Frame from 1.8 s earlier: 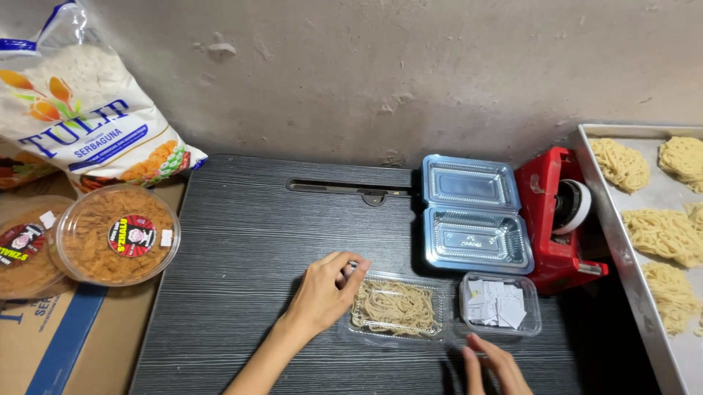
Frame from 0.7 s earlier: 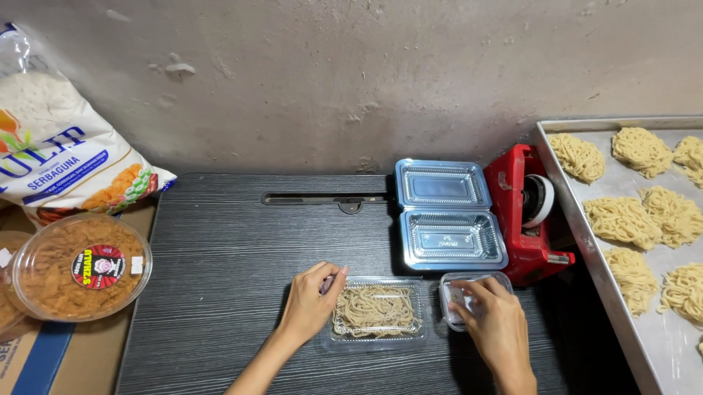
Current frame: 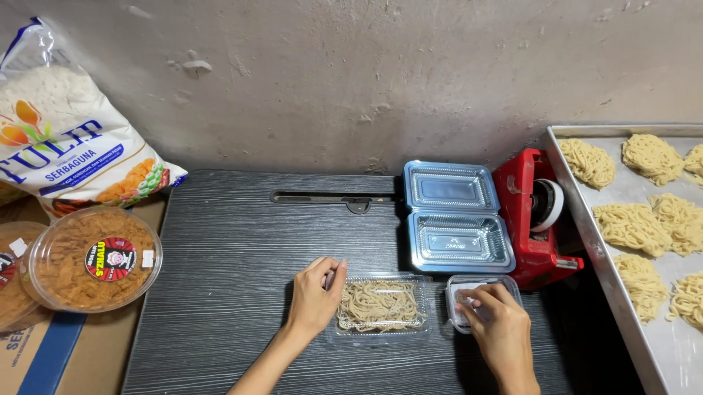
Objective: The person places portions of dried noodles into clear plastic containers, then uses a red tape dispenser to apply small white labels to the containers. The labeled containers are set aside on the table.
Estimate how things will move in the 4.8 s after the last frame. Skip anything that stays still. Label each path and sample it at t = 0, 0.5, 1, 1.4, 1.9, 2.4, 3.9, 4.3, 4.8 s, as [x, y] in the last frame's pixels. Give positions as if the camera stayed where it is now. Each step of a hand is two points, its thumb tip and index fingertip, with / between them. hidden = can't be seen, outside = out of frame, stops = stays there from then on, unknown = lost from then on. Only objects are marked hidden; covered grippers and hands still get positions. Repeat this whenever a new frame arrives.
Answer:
clear plastic container of noodles: [380, 306] [379, 306] [363, 297] [362, 287] [363, 288] [351, 290] [363, 290] [368, 287] [373, 284]
small white paper label: hidden hidden hidden hidden [481, 295] [363, 281] stops
left hand: [346, 265]/[343, 283] [345, 266]/[344, 281] [327, 257]/[326, 274] [317, 249]/[321, 256] [319, 250]/[322, 258] [318, 276]/[338, 278] [321, 283]/[338, 287] [329, 284]/[345, 290] [524, 275]/[518, 278]
right hand: [458, 306]/[460, 293] [457, 310]/[456, 297] [471, 304]/[465, 294] [467, 313]/[473, 293] [488, 296]/[486, 286] [372, 280]/[365, 273] [559, 246]/[572, 243] [555, 248]/[559, 261] [551, 251]/[560, 258]

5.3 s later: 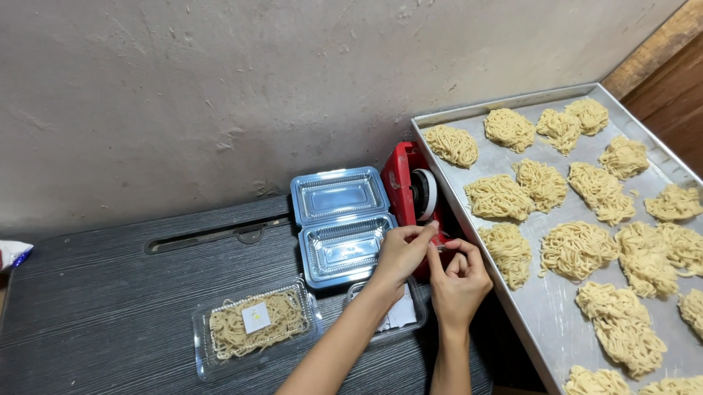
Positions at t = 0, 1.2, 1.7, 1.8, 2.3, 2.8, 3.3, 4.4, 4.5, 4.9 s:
left hand: [436, 223]/[439, 237] [419, 217]/[420, 219] [416, 224]/[434, 221] [413, 228]/[440, 220] [420, 222]/[442, 215] [419, 218]/[433, 214] [417, 217]/[443, 208] [445, 238]/[437, 222] [445, 239]/[436, 222] [449, 235]/[433, 217]
right hand: [433, 243]/[444, 249] [484, 250]/[452, 250] [491, 263]/[458, 262] [490, 263]/[456, 262] [486, 260]/[454, 260] [443, 235]/[448, 225] [449, 240]/[444, 241] [448, 260]/[438, 256] stops

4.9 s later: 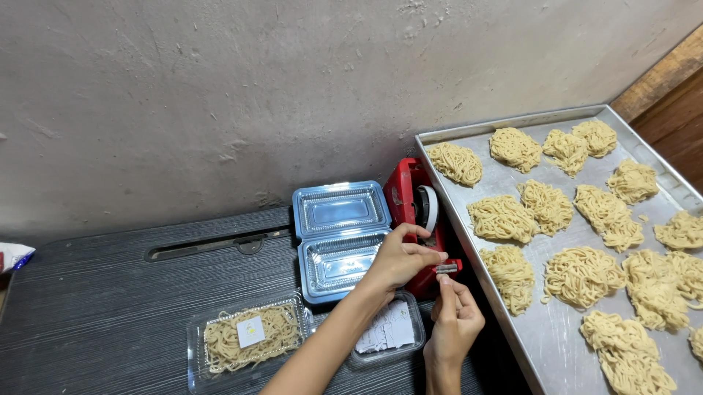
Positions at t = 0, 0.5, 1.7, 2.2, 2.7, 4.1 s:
piece of clear tape: hidden [440, 271] [422, 342] [298, 360] [262, 361] [239, 345]
left hand: [447, 257]/[431, 237] [446, 256]/[429, 232] [412, 341]/[417, 331] [277, 371]/[277, 357] [249, 373]/[243, 366] [226, 347]/[216, 326]
right hand: [446, 278]/[438, 277] [443, 278]/[436, 277] [429, 354]/[412, 333] [317, 377]/[309, 346] [289, 387]/[270, 359] [256, 347]/[267, 321]

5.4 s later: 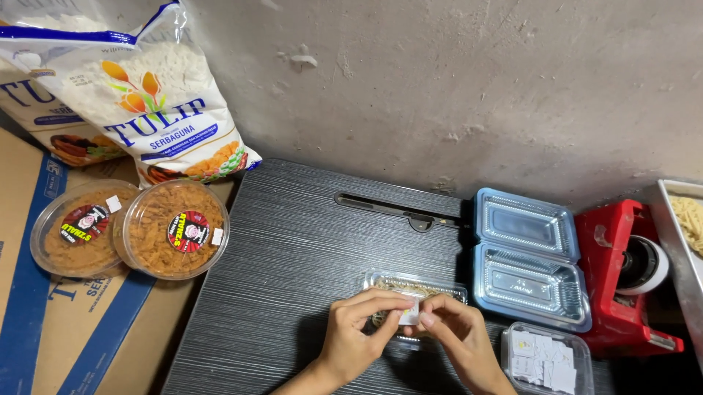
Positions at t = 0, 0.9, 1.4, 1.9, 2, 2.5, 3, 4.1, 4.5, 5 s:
small white paper label: [410, 313] [411, 329] [414, 331] [413, 332] [412, 332] [409, 332] [406, 322] [416, 308] stops
piece of clear tape: [417, 309] [422, 323] [425, 324] [424, 325] [423, 325] [421, 324] [418, 313] [423, 305] hidden hidden
left hand: [402, 310]/[413, 306] [413, 324]/[422, 317] [415, 327]/[423, 317] [417, 326]/[423, 315] [417, 326]/[423, 314] [414, 328]/[422, 320] [410, 319]/[416, 313] [425, 335]/[419, 316] stops
right hand: [422, 315]/[419, 322] [423, 330]/[424, 339] [425, 329]/[432, 338] [426, 328]/[432, 335] [425, 327]/[432, 334] [420, 332]/[427, 336] [413, 351]/[416, 317] [428, 305]/[427, 308] [432, 313]/[418, 295] [429, 315]/[419, 303]

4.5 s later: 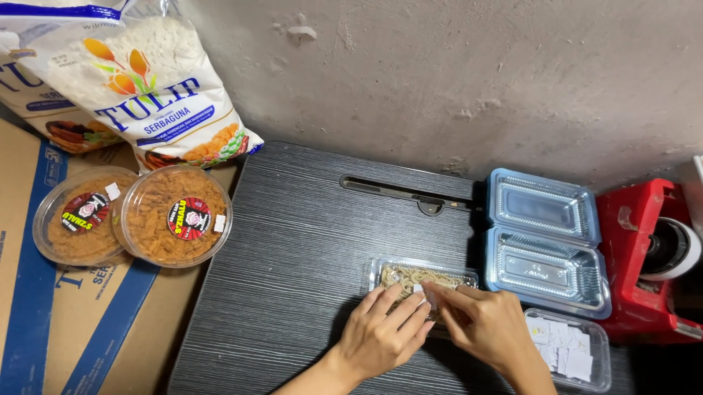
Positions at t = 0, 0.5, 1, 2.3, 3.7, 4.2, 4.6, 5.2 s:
left hand: [431, 324]/[427, 305] [430, 322]/[426, 306] [429, 321]/[426, 306] [694, 304]/[673, 306] outside outside outside outside
right hand: [441, 301]/[427, 283] [438, 303]/[428, 291] [438, 304]/[426, 290] [655, 366]/[682, 352] [678, 337]/[663, 336] [681, 335]/[666, 332] [675, 332]/[665, 338] [673, 331]/[663, 332]

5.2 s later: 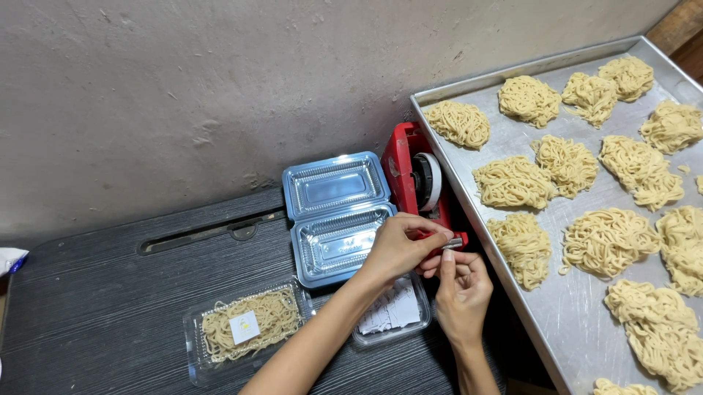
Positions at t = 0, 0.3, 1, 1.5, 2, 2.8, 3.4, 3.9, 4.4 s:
clear plastic container of noodles: [247, 329] [247, 329] [247, 329] [247, 329] [241, 329] [263, 350] [265, 346] [261, 350] [258, 347]
small white paper label: [244, 327] [244, 327] [244, 327] [241, 329] [238, 330] [268, 346] [270, 344] [266, 348] [264, 347]
piece of clear tape: [448, 248] [450, 248] [399, 243] [242, 318] [216, 335] hidden hidden hidden hidden
left hand: [452, 234]/[453, 244] [450, 234]/[448, 239] [401, 251]/[405, 242] [231, 324]/[231, 322] [195, 348]/[201, 345] [224, 354]/[235, 336] [232, 380]/[237, 328] [226, 380]/[223, 337] [245, 384]/[223, 339]
right hand: [446, 253]/[442, 258] [449, 253]/[445, 259] [447, 313]/[428, 291] [263, 335]/[252, 314] [237, 327]/[236, 323] [251, 358]/[259, 305] [263, 364]/[275, 310] [240, 372]/[230, 307] [241, 361]/[238, 290]

